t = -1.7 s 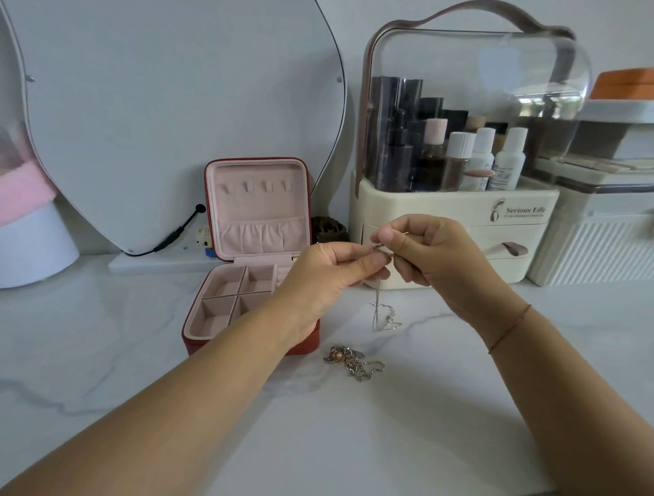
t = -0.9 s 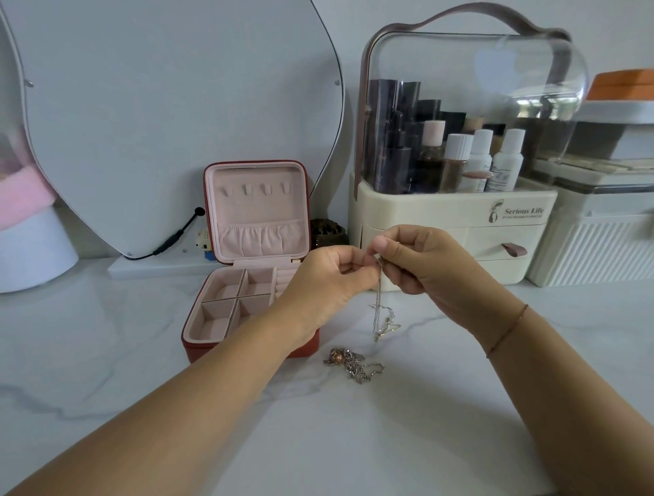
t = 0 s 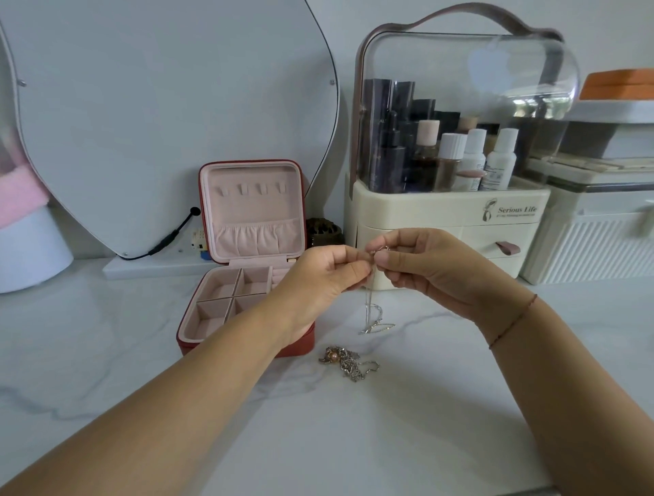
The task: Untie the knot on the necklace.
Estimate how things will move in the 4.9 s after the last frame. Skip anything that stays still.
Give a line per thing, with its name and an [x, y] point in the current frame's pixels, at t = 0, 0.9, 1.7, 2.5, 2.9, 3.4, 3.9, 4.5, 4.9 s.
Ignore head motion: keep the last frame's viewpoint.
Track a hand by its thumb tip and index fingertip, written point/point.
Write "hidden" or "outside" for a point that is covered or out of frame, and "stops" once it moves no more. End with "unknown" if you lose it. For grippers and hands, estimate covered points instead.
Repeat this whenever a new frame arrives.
thin tangled necklace with gold bead: [371, 299] [370, 295] [365, 289] [363, 257] [379, 279] [376, 278] [378, 302] [367, 310] [378, 299]
left hand: [368, 265]/[377, 265] [365, 259]/[370, 262] [359, 252]/[360, 256] [326, 228]/[342, 236] [345, 246]/[354, 251] [360, 253]/[366, 246] [380, 266]/[381, 268] [374, 263]/[386, 267] [380, 267]/[374, 267]
right hand: [378, 261]/[365, 251] [379, 237]/[379, 241] [391, 227]/[390, 232] [437, 206]/[430, 211] [424, 211]/[422, 212] [395, 227]/[392, 225] [365, 245]/[363, 246] [371, 237]/[365, 241] [376, 232]/[363, 241]

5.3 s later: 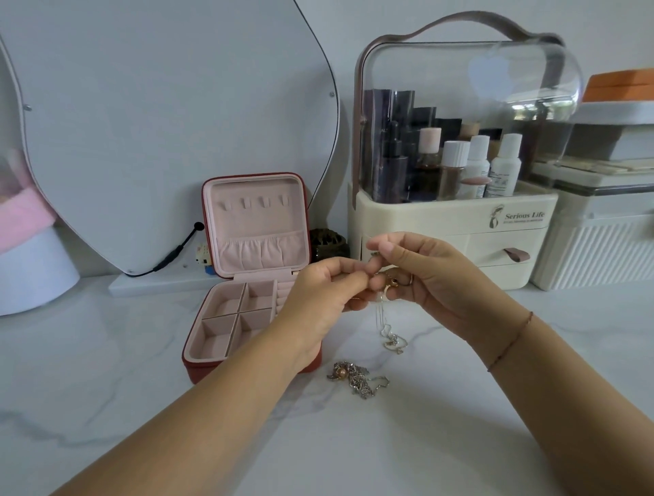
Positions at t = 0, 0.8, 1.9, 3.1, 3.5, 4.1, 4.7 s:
thin tangled necklace with gold bead: [384, 309] [380, 307] [394, 314] [386, 312] [377, 313] [369, 313] [367, 317]
left hand: [370, 274]/[375, 271] [367, 278]/[376, 266] [388, 278]/[389, 282] [378, 279]/[377, 268] [370, 272]/[374, 272] [368, 266]/[376, 273] [370, 265]/[371, 273]
right hand: [384, 245]/[365, 247] [384, 236]/[377, 257] [370, 248]/[368, 260] [369, 262]/[368, 273] [376, 271]/[375, 277] [371, 279]/[370, 279] [354, 289]/[366, 282]

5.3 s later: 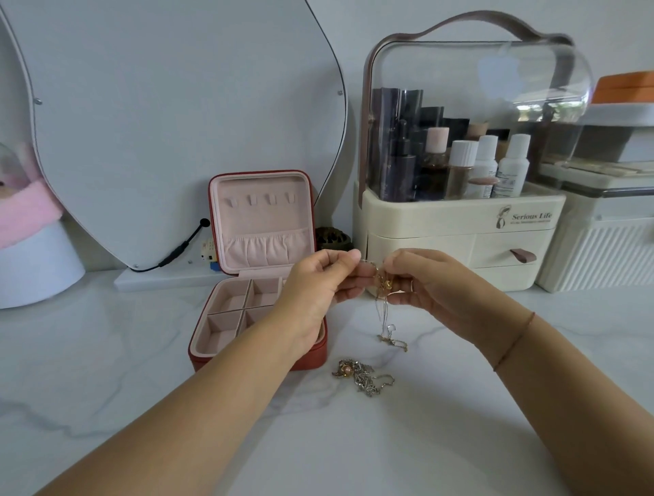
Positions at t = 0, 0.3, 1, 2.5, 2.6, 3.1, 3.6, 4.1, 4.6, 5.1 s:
thin tangled necklace with gold bead: [383, 305] [375, 305] [370, 314] [380, 310] [388, 317] [385, 313] [390, 309] [391, 307] [387, 306] [372, 307]
left hand: [358, 252]/[362, 259] [348, 245]/[357, 253] [376, 266]/[383, 272] [361, 245]/[360, 278] [362, 246]/[361, 280] [389, 276]/[393, 282] [387, 286]/[392, 286] [393, 283]/[394, 284] [391, 273]/[395, 276] [364, 262]/[373, 266]
right hand: [382, 266]/[380, 275] [379, 267]/[370, 277] [388, 246]/[389, 252] [376, 274]/[378, 283] [374, 279]/[375, 290] [387, 253]/[385, 252] [392, 250]/[375, 238] [396, 243]/[374, 235] [405, 243]/[373, 241] [379, 276]/[363, 269]

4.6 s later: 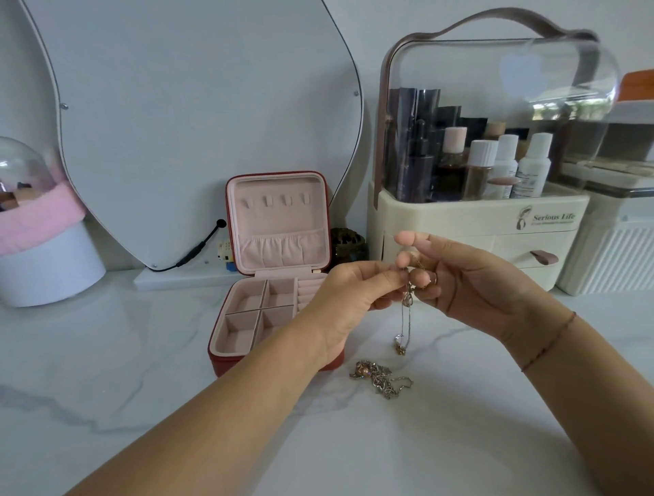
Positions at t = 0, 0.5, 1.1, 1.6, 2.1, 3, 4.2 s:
thin tangled necklace with gold bead: [407, 308] [390, 308] [403, 309] [388, 295] [396, 289] [368, 290] [386, 280]
left hand: [409, 274]/[413, 278] [382, 263]/[391, 267] [395, 269]/[406, 276] [367, 252]/[369, 259] [368, 245]/[374, 250] [351, 225]/[357, 234] [372, 230]/[383, 243]
right hand: [427, 244]/[392, 242] [397, 277]/[380, 270] [400, 262]/[410, 273] [416, 248]/[426, 263] [418, 249]/[411, 263] [390, 280]/[392, 275] [388, 264]/[391, 271]

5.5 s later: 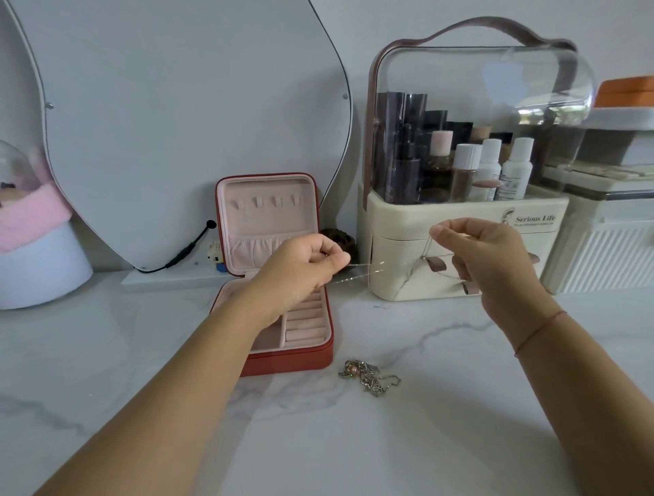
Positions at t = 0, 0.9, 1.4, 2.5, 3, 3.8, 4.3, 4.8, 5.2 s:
thin tangled necklace with gold bead: [383, 274] [393, 285] [382, 307] [371, 305] [370, 304] [374, 302] [379, 309] [380, 317] [383, 312]
left hand: [346, 254]/[343, 263] [361, 276]/[364, 273] [383, 270]/[384, 263] [371, 262]/[375, 263] [363, 264]/[367, 262] [370, 263]/[375, 259] [376, 268]/[383, 265] [383, 282]/[391, 277] [370, 275]/[382, 271]
right hand: [433, 227]/[434, 234] [416, 244]/[406, 228] [403, 256]/[383, 241] [375, 267]/[379, 268] [373, 266]/[380, 273] [379, 268]/[376, 265] [378, 275]/[381, 284] [381, 293]/[385, 303] [390, 276]/[387, 288]

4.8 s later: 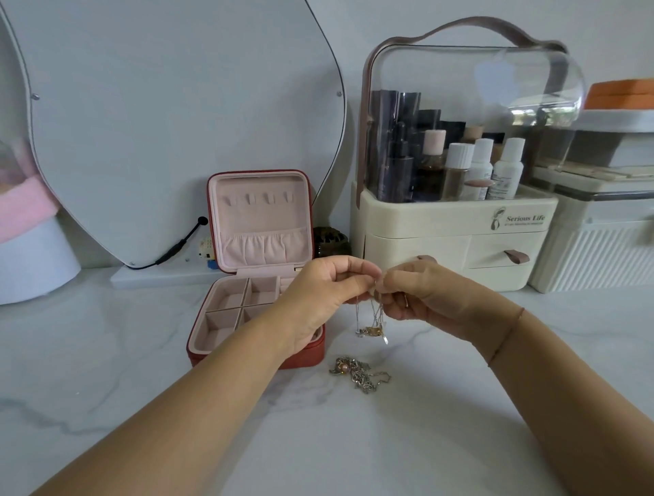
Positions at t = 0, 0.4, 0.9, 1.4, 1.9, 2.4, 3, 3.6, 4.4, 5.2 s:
thin tangled necklace with gold bead: [372, 315] [374, 309] [387, 305] [385, 297] [363, 266] [364, 278] [367, 285] [364, 271] [367, 251] [357, 264]
left hand: [375, 280]/[382, 275] [362, 273]/[374, 268] [354, 284]/[382, 282] [373, 270]/[376, 272] [342, 248]/[342, 257] [336, 236]/[346, 241] [340, 243]/[348, 252] [333, 237]/[331, 258] [299, 222]/[297, 248] [261, 208]/[278, 199]
right hand: [373, 291]/[377, 301] [383, 274]/[379, 286] [389, 264]/[404, 266] [395, 245]/[405, 252] [405, 234]/[412, 236] [389, 266]/[373, 265] [385, 258]/[377, 268] [424, 210]/[433, 240] [478, 198]/[487, 223] [478, 215]/[473, 209]

